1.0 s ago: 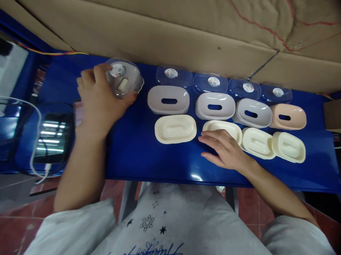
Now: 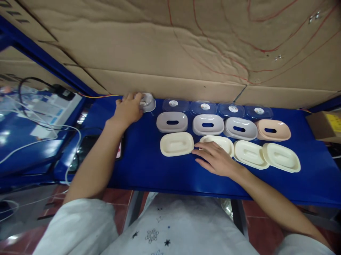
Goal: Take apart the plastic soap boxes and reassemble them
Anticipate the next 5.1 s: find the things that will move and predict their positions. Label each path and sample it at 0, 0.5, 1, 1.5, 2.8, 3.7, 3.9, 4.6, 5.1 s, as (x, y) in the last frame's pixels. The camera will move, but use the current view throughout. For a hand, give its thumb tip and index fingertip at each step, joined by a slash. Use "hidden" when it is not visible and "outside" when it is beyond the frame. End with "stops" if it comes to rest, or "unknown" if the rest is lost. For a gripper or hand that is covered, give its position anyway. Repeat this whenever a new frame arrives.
grey slotted soap tray: (172, 122) (172, 122) (172, 122) (172, 122) (172, 122) (172, 122) (172, 122) (171, 122) (173, 139)
left hand: (149, 108)/(144, 96) (155, 107)/(149, 95) (153, 104)/(152, 92) (171, 121)/(170, 106) (149, 129)/(146, 109) (175, 138)/(175, 118) (173, 137)/(175, 120) (172, 135)/(169, 114) (173, 157)/(178, 127)

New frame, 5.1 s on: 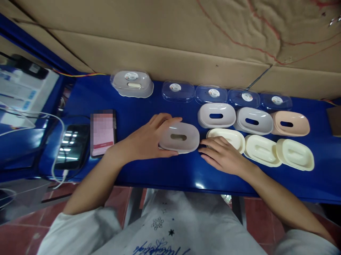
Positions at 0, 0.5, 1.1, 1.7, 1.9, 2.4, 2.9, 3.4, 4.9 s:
grey slotted soap tray: (179, 137) (180, 142) (180, 141) (180, 140) (180, 141) (177, 140) (174, 139) (173, 139) (168, 149)
clear lid with round sticker: (178, 91) (178, 91) (178, 91) (178, 91) (178, 91) (178, 91) (178, 91) (176, 91) (178, 147)
left hand: (175, 152)/(182, 118) (173, 155)/(185, 128) (174, 154)/(187, 130) (175, 153)/(186, 130) (172, 153)/(185, 130) (175, 151)/(187, 129) (176, 153)/(187, 129) (176, 154)/(187, 129) (167, 158)/(186, 131)
right hand: (203, 156)/(199, 152) (203, 155)/(199, 150) (203, 155)/(199, 149) (204, 155)/(199, 150) (204, 156)/(199, 150) (199, 146)/(192, 141) (185, 107)/(182, 92) (179, 102)/(177, 87) (180, 163)/(178, 138)

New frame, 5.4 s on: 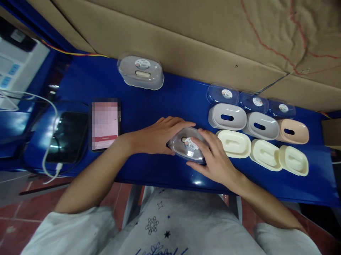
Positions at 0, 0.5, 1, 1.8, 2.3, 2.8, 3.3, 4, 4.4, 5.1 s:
left hand: (176, 150)/(194, 126) (180, 153)/(199, 124) (181, 153)/(199, 127) (186, 162)/(198, 124) (184, 159)/(198, 125) (185, 160)/(200, 126) (183, 152)/(201, 126) (185, 151)/(201, 125) (184, 152)/(201, 125) (183, 154)/(198, 126)

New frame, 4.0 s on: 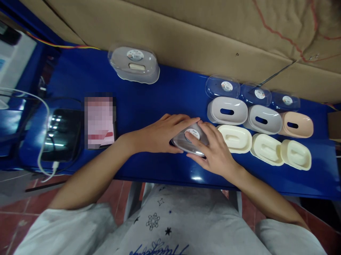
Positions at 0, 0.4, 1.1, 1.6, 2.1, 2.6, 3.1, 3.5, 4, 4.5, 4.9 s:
grey slotted soap tray: (190, 140) (189, 139) (188, 140) (188, 140) (186, 139) (178, 130) (177, 123) (178, 111) (175, 97) (170, 93) (170, 93)
clear lid with round sticker: (191, 137) (190, 137) (189, 139) (189, 139) (187, 138) (177, 128) (177, 121) (177, 108) (175, 94) (170, 90) (170, 89)
left hand: (183, 147)/(200, 120) (182, 148)/(199, 120) (181, 150)/(197, 121) (181, 150)/(197, 121) (179, 149)/(196, 122) (166, 141)/(182, 112) (169, 134)/(180, 104) (172, 122)/(174, 95) (168, 107)/(178, 93) (171, 111)/(181, 98) (185, 134)/(198, 127)
right hand: (189, 155)/(185, 133) (189, 154)/(185, 133) (188, 154)/(188, 130) (188, 157)/(187, 130) (189, 160)/(189, 129) (190, 153)/(190, 126) (192, 148)/(194, 122) (192, 148)/(190, 127) (193, 149)/(189, 131) (202, 143)/(199, 130) (197, 146)/(196, 130)

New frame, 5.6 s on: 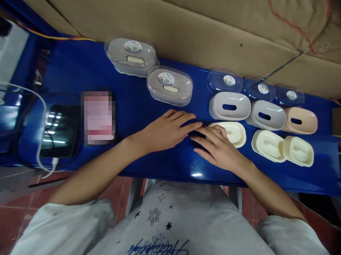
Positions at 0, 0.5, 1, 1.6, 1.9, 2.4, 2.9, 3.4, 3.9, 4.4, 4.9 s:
cream soap box base: (229, 134) (216, 138) (215, 141) (206, 140) (203, 136) (200, 139) (200, 147) (202, 152) (203, 144) (191, 130) (187, 131)
grey slotted soap tray: (230, 106) (230, 106) (230, 106) (230, 106) (230, 106) (230, 106) (230, 106) (222, 115) (219, 118) (214, 124) (210, 128)
left hand: (186, 132)/(200, 124) (183, 134)/(197, 131) (193, 150)/(203, 134) (194, 151)/(195, 134) (192, 149)/(192, 131) (189, 150)/(192, 132) (188, 159)/(199, 135) (188, 164)/(202, 139) (190, 154)/(199, 130) (194, 143)/(193, 116) (193, 143)/(195, 113)
right hand: (195, 149)/(190, 139) (203, 145)/(195, 142) (209, 134)/(200, 125) (205, 136)/(199, 128) (202, 136)/(199, 123) (201, 140)/(196, 126) (215, 129)/(210, 119) (212, 127)/(209, 114) (209, 132)/(206, 118) (203, 139)/(199, 127) (200, 145)/(193, 135)

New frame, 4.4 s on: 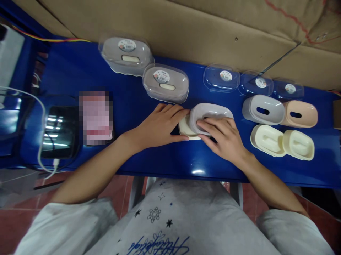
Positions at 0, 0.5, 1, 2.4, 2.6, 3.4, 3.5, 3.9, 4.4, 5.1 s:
grey slotted soap tray: (210, 120) (206, 124) (205, 125) (200, 127) (200, 130) (200, 131) stops
left hand: (192, 140)/(190, 113) (191, 140)/(192, 110) (190, 140)/(195, 108) (187, 141)/(200, 114) (188, 145)/(203, 116) (188, 147)/(203, 117) (188, 148)/(202, 118) stops
right hand: (201, 136)/(196, 124) (198, 142)/(190, 132) (197, 144)/(188, 134) (202, 134)/(198, 117) (202, 134)/(198, 118) (205, 134)/(200, 122) (205, 134)/(200, 122) (203, 134)/(199, 123) (205, 132)/(200, 122) (203, 136)/(199, 126)

